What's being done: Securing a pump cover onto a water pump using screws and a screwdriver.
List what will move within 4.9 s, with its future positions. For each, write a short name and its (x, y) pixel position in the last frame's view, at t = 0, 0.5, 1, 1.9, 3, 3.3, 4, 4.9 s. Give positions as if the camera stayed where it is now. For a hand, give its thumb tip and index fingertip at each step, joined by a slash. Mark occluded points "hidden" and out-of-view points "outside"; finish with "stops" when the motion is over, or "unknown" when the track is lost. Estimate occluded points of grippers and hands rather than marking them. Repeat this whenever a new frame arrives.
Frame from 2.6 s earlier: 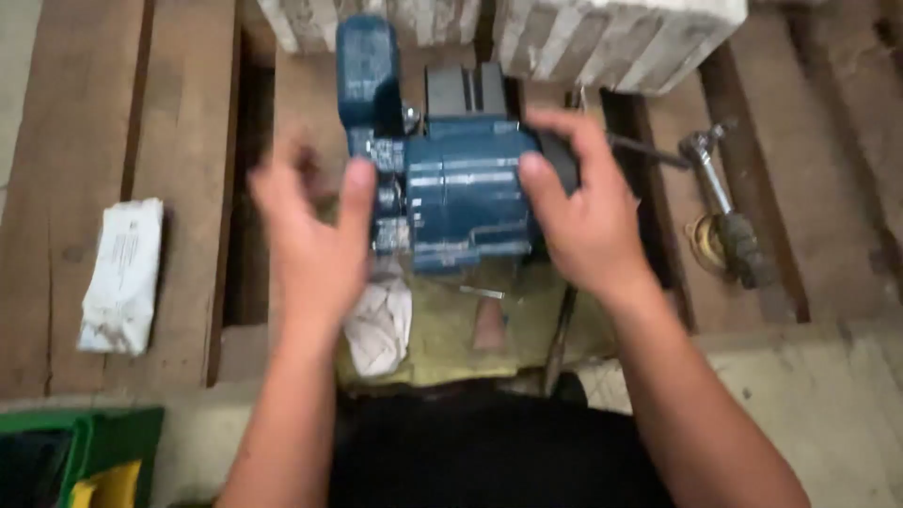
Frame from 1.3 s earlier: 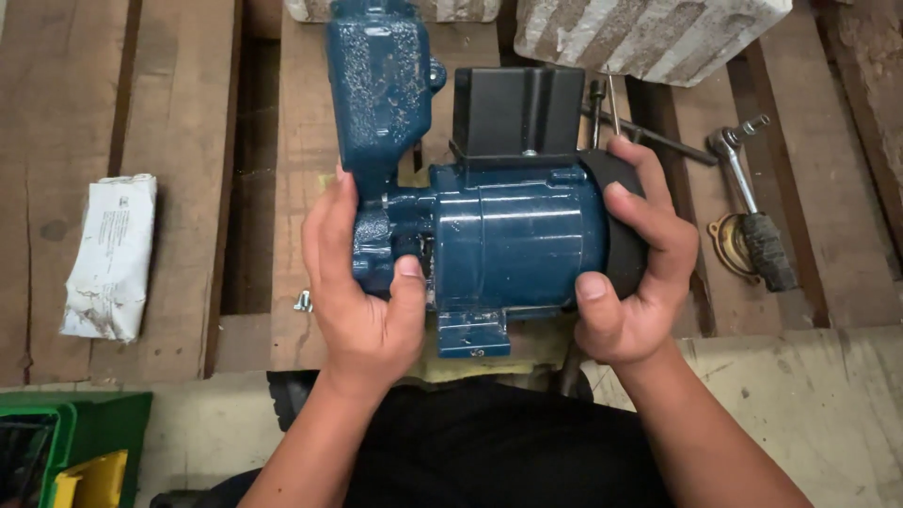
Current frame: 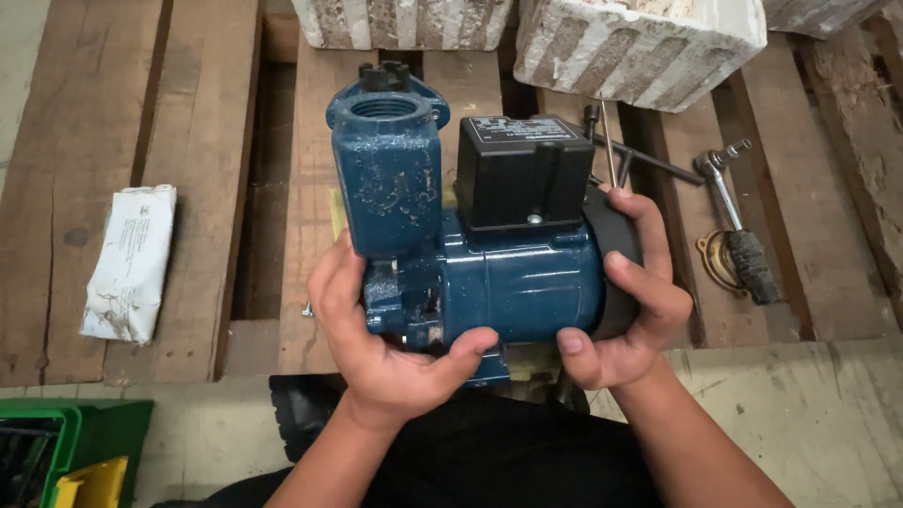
blue water pump: (487, 261) (487, 262) (487, 260) (476, 253) (460, 187) (453, 189) (474, 203) (473, 203)
small thin metal blade: (490, 299) (490, 299) (490, 299) (490, 299) (490, 299) (490, 299) (490, 299) (463, 326)
left hand: (490, 342)/(355, 255) (475, 320)/(358, 250) (428, 302)/(358, 244) (365, 258)/(344, 162) (399, 183)/(342, 149) (375, 176)/(331, 149) (405, 207)/(341, 154) (407, 213)/(347, 156)
right hand: (572, 332)/(617, 272) (570, 335)/(616, 276) (575, 333)/(615, 270) (568, 327)/(608, 264) (566, 183)/(567, 126) (508, 341)/(523, 333) (481, 320)/(494, 306) (472, 336)/(460, 319)

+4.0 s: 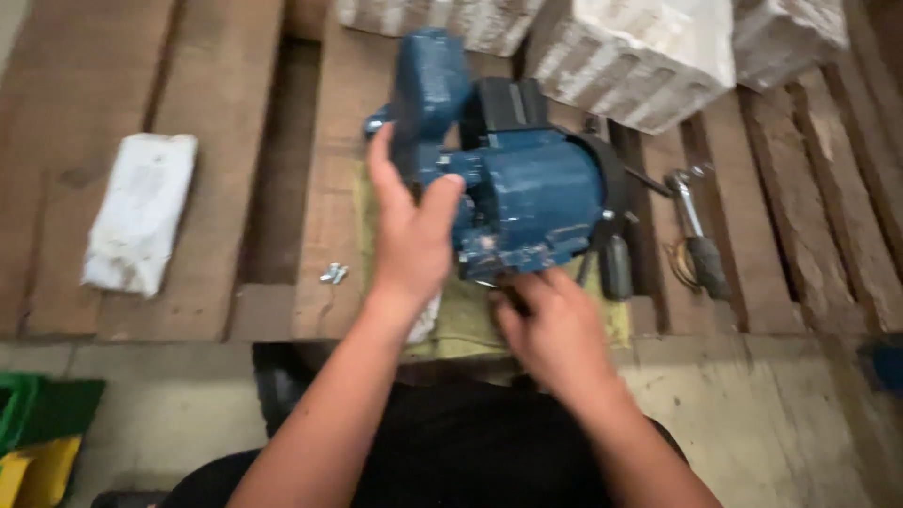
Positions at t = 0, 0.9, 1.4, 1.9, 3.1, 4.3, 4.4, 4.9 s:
blue water pump: (511, 183) (509, 183) (508, 183) (489, 175) stops
small thin metal blade: (484, 285) (488, 299) (494, 322) (473, 246) hidden hidden hidden hidden
right hand: (491, 299)/(503, 287) (490, 309)/(483, 292) (515, 339)/(504, 314) (511, 240)/(494, 248) (515, 246)/(492, 256) (508, 240)/(486, 245) stops

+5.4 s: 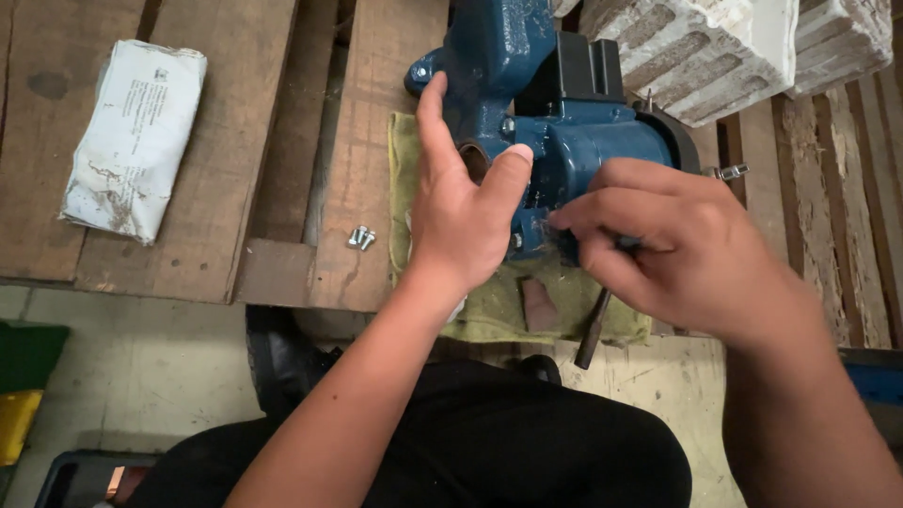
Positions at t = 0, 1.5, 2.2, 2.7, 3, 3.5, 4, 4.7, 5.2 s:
small thin metal blade: hidden (575, 223) (590, 247) (564, 256) (563, 254) (552, 252) (548, 255) (547, 256) (540, 258)
right hand: (584, 224)/(556, 227) (593, 231)/(620, 239) (617, 254)/(630, 263) (561, 276)/(568, 272) (566, 270)/(569, 275) (555, 269)/(563, 282) (552, 271)/(558, 277) (554, 274)/(553, 265) (545, 277)/(546, 264)

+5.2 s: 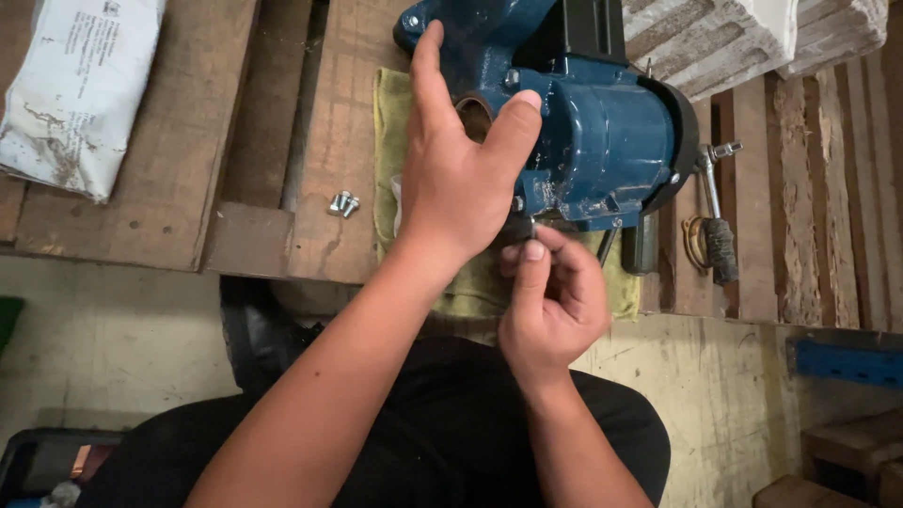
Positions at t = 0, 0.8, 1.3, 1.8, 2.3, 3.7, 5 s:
small thin metal blade: (533, 229) (541, 225) (539, 227) (525, 228) (529, 229) (543, 227) (560, 231)
right hand: (538, 249)/(538, 236) (545, 243)/(547, 252) (543, 246)/(547, 242) (526, 244)/(533, 239) (535, 246)/(538, 240) (561, 239)/(561, 255) (572, 243)/(585, 242)

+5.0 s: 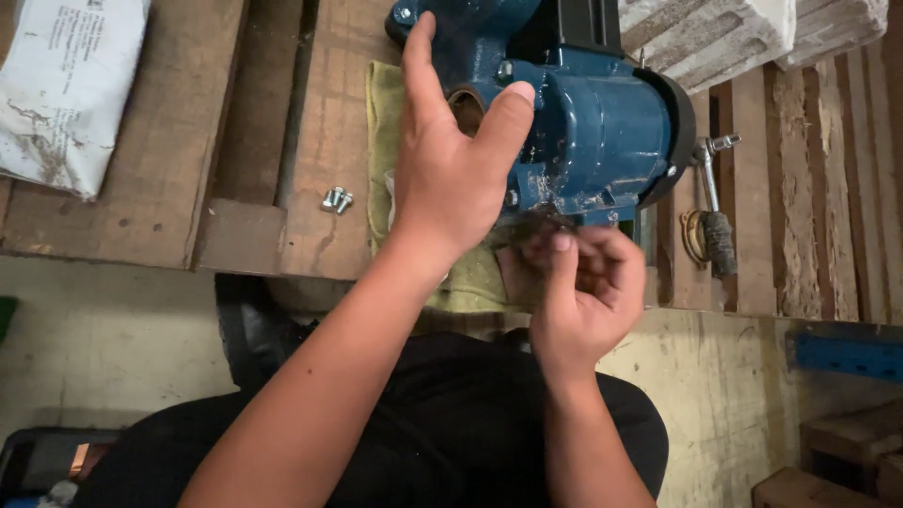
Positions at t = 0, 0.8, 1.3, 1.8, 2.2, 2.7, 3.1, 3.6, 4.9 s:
small thin metal blade: (556, 226) (553, 222) (546, 219) (545, 219) (550, 217) (543, 219) (618, 196) (575, 172) (554, 178)
right hand: (567, 238)/(581, 237) (565, 231)/(572, 245) (551, 233)/(560, 245) (546, 233)/(553, 242) (551, 230)/(555, 240) (546, 234)/(552, 243) (655, 212)/(643, 212) (600, 157)/(590, 155) (569, 169)/(564, 163)

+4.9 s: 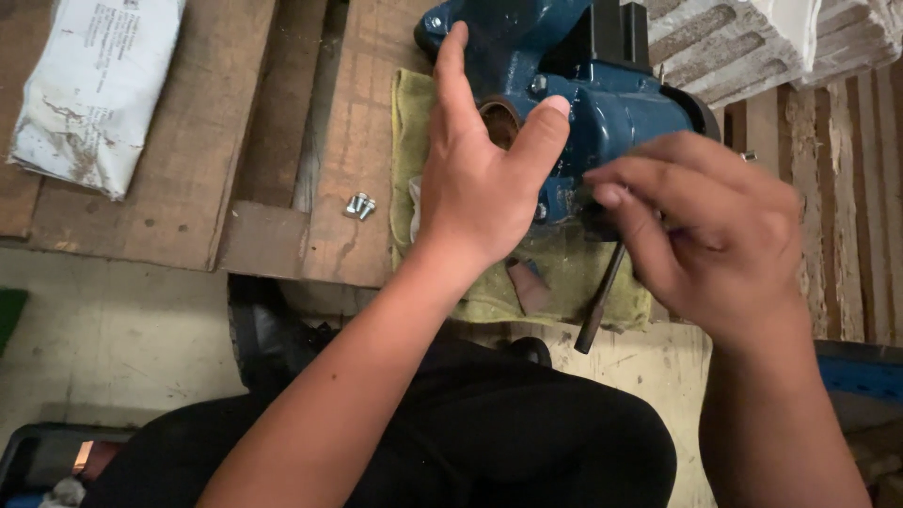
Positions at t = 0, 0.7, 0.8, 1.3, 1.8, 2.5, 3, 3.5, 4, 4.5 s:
blue water pump: (595, 120) (597, 119) (596, 119) (602, 114) (612, 115) (606, 115) (610, 115) (616, 111) (622, 112) (623, 110)
left hand: (554, 109)/(457, 29) (555, 108)/(459, 28) (554, 110)/(457, 26) (555, 103)/(464, 24) (559, 95)/(475, 25) stops
right hand: (599, 185)/(594, 179) (603, 177)/(587, 180) (598, 181)/(582, 182) (615, 178)/(592, 191) (626, 178)/(607, 190) (650, 189)/(622, 198) (643, 179)/(624, 186) (633, 207)/(613, 204) (637, 202)/(617, 203) (622, 211)/(608, 209)

